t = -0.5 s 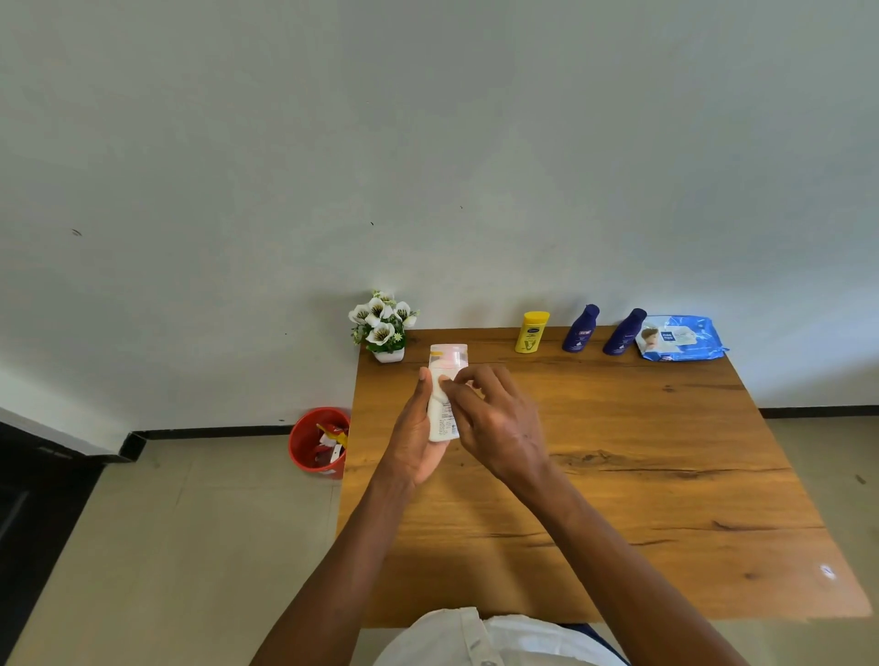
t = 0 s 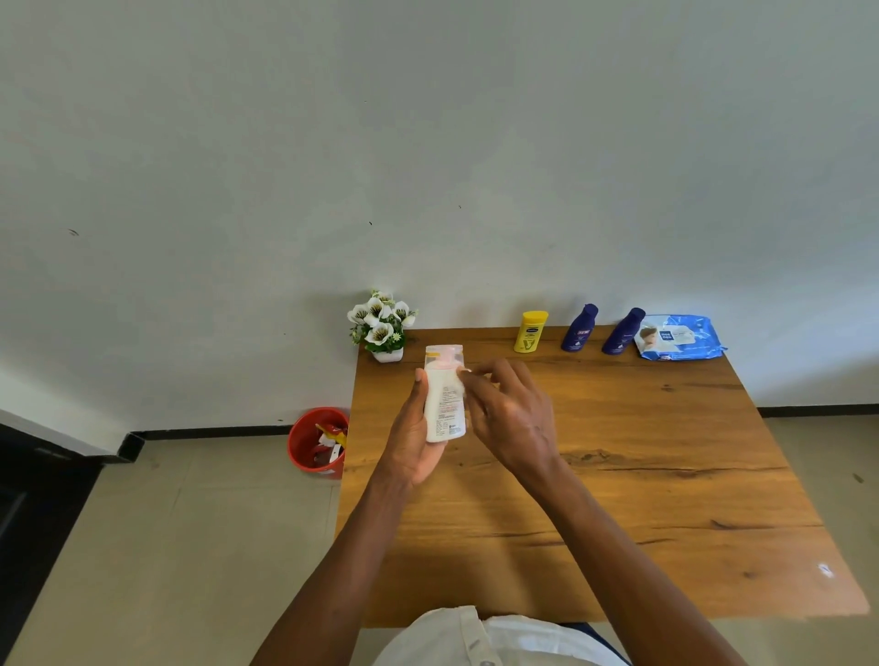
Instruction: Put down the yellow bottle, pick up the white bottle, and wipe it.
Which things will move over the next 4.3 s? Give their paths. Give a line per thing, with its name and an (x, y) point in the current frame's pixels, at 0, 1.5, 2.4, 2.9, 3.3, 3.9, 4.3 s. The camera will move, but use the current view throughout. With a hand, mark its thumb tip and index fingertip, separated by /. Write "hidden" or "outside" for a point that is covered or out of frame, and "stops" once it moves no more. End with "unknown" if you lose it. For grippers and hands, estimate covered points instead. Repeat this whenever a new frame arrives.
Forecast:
white bottle with pink cap: (445, 393) (454, 394) (452, 400) (456, 394) (459, 392) stops
folded white wet wipe: (463, 371) (482, 372) (519, 374) (515, 380) (518, 379) (515, 382) (508, 379)
left hand: (426, 371)/(454, 368) (442, 367)/(464, 366) (434, 373)/(450, 379) (461, 380)/(469, 379) (448, 378)/(473, 371) stops
right hand: (468, 391)/(466, 375) (496, 379)/(494, 369) (523, 373)/(523, 358) (521, 377)/(520, 364) (522, 377)/(522, 363) (521, 381)/(520, 365) (516, 380)/(510, 365)

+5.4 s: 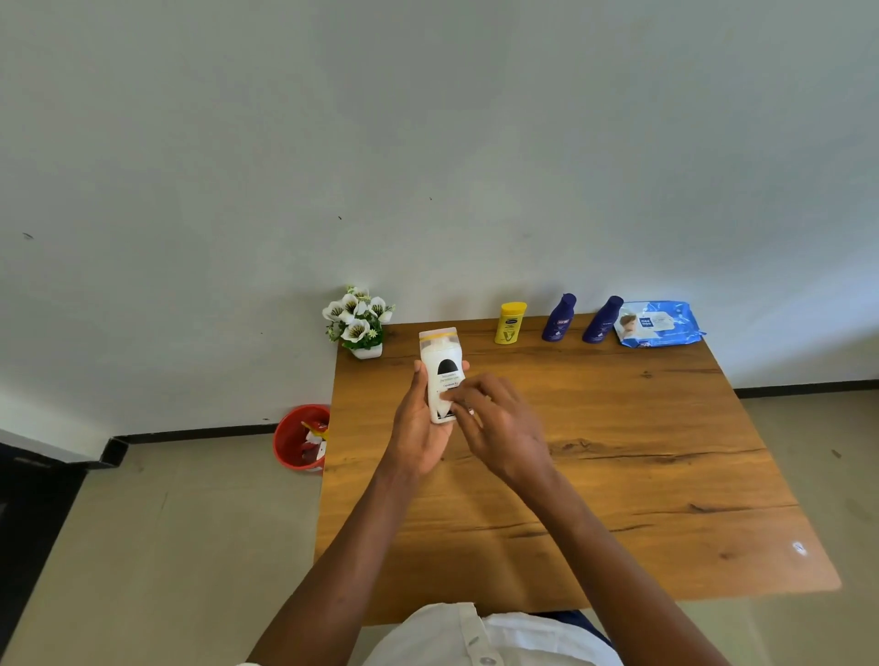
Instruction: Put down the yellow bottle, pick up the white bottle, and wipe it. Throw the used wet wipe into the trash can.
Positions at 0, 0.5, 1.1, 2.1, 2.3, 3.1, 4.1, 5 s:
white bottle with pink cap: (442, 375) (462, 366) (470, 341) (463, 324) (462, 324) (461, 325) (461, 325) hidden
folded white wet wipe: (448, 404) (525, 374) (529, 375) (538, 365) (538, 366) (544, 376) (266, 429) hidden
left hand: (420, 366)/(450, 365) (474, 358)/(470, 350) (477, 346)/(464, 332) (468, 329)/(459, 316) (467, 332)/(458, 316) (508, 397)/(512, 391) (198, 458)/(196, 453) (242, 442)/(236, 433)
right hand: (456, 407)/(451, 391) (529, 373)/(524, 365) (534, 372)/(530, 371) (541, 364)/(537, 365) (541, 364)/(538, 365) (549, 378)/(547, 377) (273, 432)/(273, 432) (285, 442)/(288, 440)

